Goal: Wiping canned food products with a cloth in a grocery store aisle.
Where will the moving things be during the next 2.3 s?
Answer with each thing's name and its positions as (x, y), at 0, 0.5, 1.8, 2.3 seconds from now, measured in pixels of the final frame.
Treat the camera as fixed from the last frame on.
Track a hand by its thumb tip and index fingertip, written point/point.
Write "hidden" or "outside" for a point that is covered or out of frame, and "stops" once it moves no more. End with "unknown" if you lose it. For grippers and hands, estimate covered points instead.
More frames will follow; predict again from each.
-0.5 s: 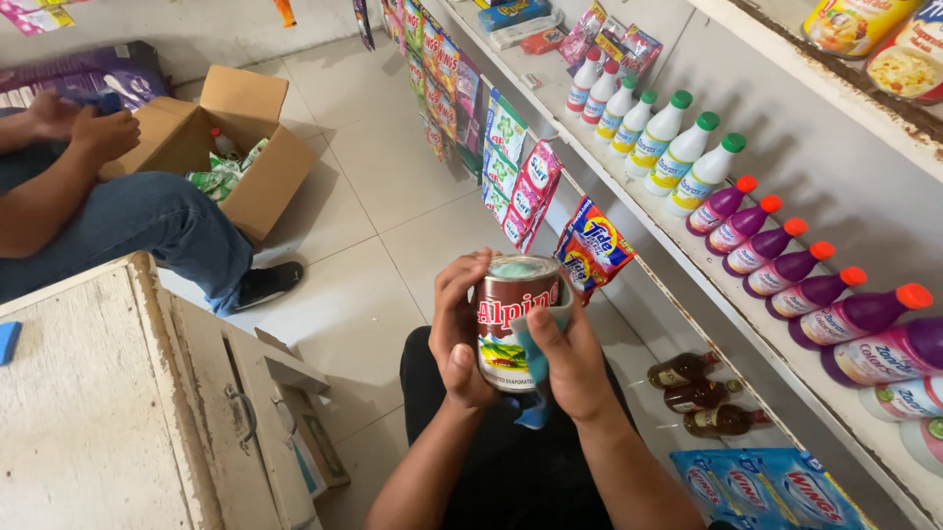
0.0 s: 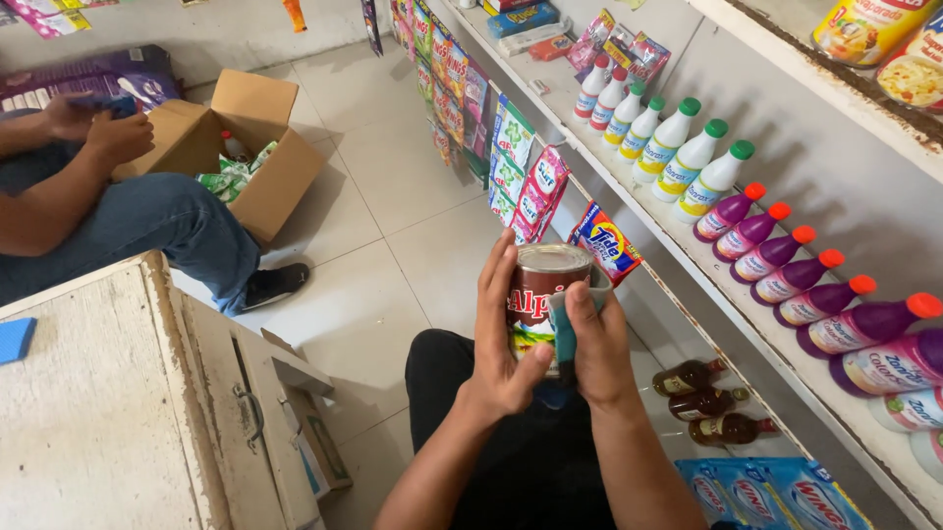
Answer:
brown Alpine milk can: (548, 306) (525, 319) (544, 309) (560, 305)
blue-gray wiping cloth: (567, 331) (543, 346) (563, 333) (578, 315)
left hand: (556, 348)/(516, 246) (493, 345)/(495, 265) (541, 310)/(511, 234) (568, 310)/(552, 237)
right hand: (570, 284)/(562, 257) (539, 314)/(534, 276) (553, 276)/(548, 253) (600, 271)/(585, 229)

